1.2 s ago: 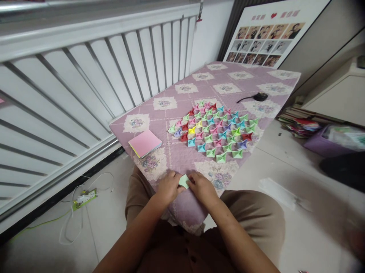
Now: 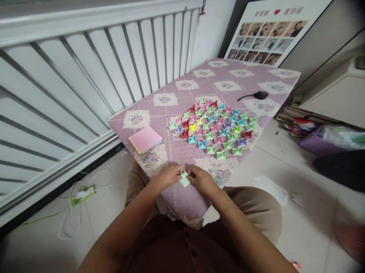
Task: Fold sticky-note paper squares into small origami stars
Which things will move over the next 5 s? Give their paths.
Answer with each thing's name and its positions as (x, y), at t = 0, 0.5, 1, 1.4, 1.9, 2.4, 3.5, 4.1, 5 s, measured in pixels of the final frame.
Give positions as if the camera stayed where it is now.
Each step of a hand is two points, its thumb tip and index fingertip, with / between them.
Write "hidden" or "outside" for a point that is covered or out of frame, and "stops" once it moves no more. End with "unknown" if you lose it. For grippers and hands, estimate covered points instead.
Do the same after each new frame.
left hand: (180, 177)/(181, 175) (180, 176)/(181, 177) (180, 177)/(182, 178) (179, 179)/(180, 181) (180, 181)/(179, 182) (179, 183)/(180, 182) (178, 185)/(182, 179) (176, 184)/(179, 178) (180, 189)/(184, 181)
right hand: (189, 177)/(189, 176) (189, 178)/(188, 179) (189, 178)/(189, 181) (189, 182)/(189, 185) (190, 183)/(188, 184) (190, 183)/(187, 182) (188, 188)/(183, 181) stops

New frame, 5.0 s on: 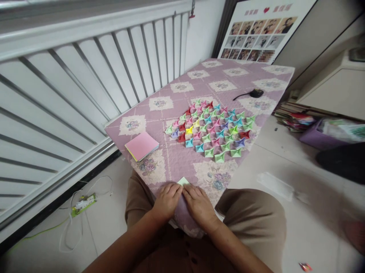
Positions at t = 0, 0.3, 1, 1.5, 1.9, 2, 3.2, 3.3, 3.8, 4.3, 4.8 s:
light green folded paper: (183, 182) (183, 183) (183, 185) stops
left hand: (178, 196)/(183, 188) (180, 200)/(185, 192) (177, 196)/(184, 188) (180, 184)/(180, 180) (180, 185)/(181, 182) (180, 185)/(181, 183) (181, 194)/(180, 194) (181, 195)/(181, 195) (178, 193)/(178, 195) (178, 190)/(177, 193) (178, 189)/(176, 192)
right hand: (188, 197)/(181, 189) (192, 197)/(186, 189) (188, 185)/(191, 188) (188, 185)/(189, 182) (189, 186)/(189, 182) (188, 186)/(189, 181) (187, 192)/(186, 193) (187, 192)/(186, 193) (189, 192)/(190, 192) (188, 188)/(190, 190) (186, 187)/(191, 190)

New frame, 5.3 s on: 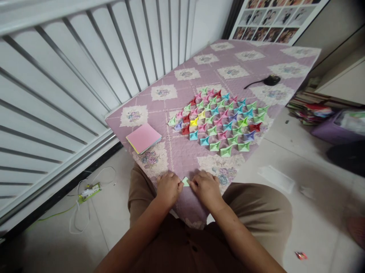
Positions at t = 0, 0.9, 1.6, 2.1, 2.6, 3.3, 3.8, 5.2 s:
left hand: (181, 183)/(178, 185) (185, 189)/(187, 185) (184, 190)/(188, 185) (183, 190)/(188, 185) (183, 190)/(189, 185) (178, 193)/(185, 186) (174, 193)/(181, 187) (179, 184)/(181, 182)
right hand: (189, 180)/(194, 184) (191, 181)/(193, 181) (194, 180)/(198, 171) (192, 176)/(196, 163) (196, 180)/(199, 166) (188, 193)/(185, 183) (190, 195)/(188, 185) (191, 186)/(190, 187)

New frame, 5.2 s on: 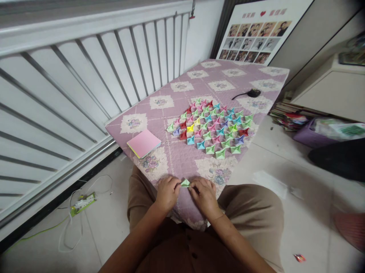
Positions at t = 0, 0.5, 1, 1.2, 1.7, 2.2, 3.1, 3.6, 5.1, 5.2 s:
light green folded paper: (185, 184) (185, 183) (186, 184) (188, 184) (188, 188) (186, 186) (190, 196) (189, 194) (188, 197) (187, 197)
left hand: (179, 185)/(182, 184) (182, 188)/(183, 183) (182, 186)/(184, 186) (183, 185)/(186, 180) (183, 185)/(187, 182) (183, 185)/(188, 182) (186, 190)/(190, 192) (185, 190)/(189, 186) (184, 190)/(190, 193) (185, 190)/(191, 191)
right hand: (191, 187)/(191, 188) (191, 187)/(191, 189) (192, 187)/(192, 186) (193, 186)/(193, 185) (189, 191)/(188, 187) (189, 192)/(187, 191) (190, 192)/(191, 198) (190, 190)/(190, 195) (191, 196)/(186, 194) (191, 198)/(185, 194)

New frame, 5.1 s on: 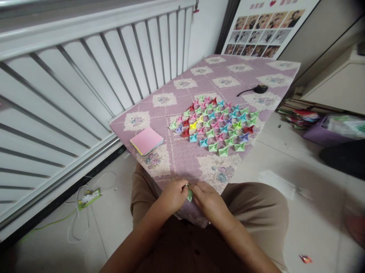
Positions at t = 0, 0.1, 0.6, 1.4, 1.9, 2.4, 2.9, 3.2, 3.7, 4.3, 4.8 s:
light green folded paper: (189, 193) (189, 194) (193, 188) (193, 186) (194, 187) (195, 193) stops
left hand: (186, 187)/(191, 190) (186, 186)/(193, 188) (191, 193)/(195, 184) (190, 193)/(193, 187) (189, 193)/(191, 178) (190, 193)/(189, 197) (194, 195)/(191, 199) (192, 195)/(192, 198) (194, 195)/(194, 199) (194, 192)/(193, 197) (192, 192)/(190, 192)
right hand: (193, 192)/(188, 191) (192, 194)/(187, 190) (194, 193)/(190, 195) (192, 191)/(188, 190) (192, 190)/(192, 193) (195, 194)/(195, 198) (197, 196)/(198, 201) (198, 194)/(199, 200) (200, 193)/(203, 199) stops

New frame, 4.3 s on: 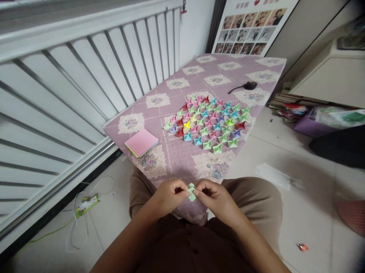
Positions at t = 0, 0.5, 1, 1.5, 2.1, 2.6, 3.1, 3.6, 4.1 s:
light green folded paper: (192, 192) (191, 191) (190, 189) (189, 189) stops
left hand: (188, 191)/(187, 195) (187, 191)/(185, 191) (186, 189)/(184, 191) (186, 188)/(183, 189) (188, 189)/(190, 186) (187, 188)/(188, 182) (188, 190)/(188, 193) (186, 190)/(183, 194) (188, 191)/(186, 195)
right hand: (193, 189)/(198, 196) (193, 188)/(198, 195) (193, 186)/(196, 192) (191, 186)/(195, 190) (194, 186)/(194, 188) (192, 185)/(195, 189) (192, 181)/(193, 184) (194, 182)/(192, 176) (193, 181)/(193, 183)

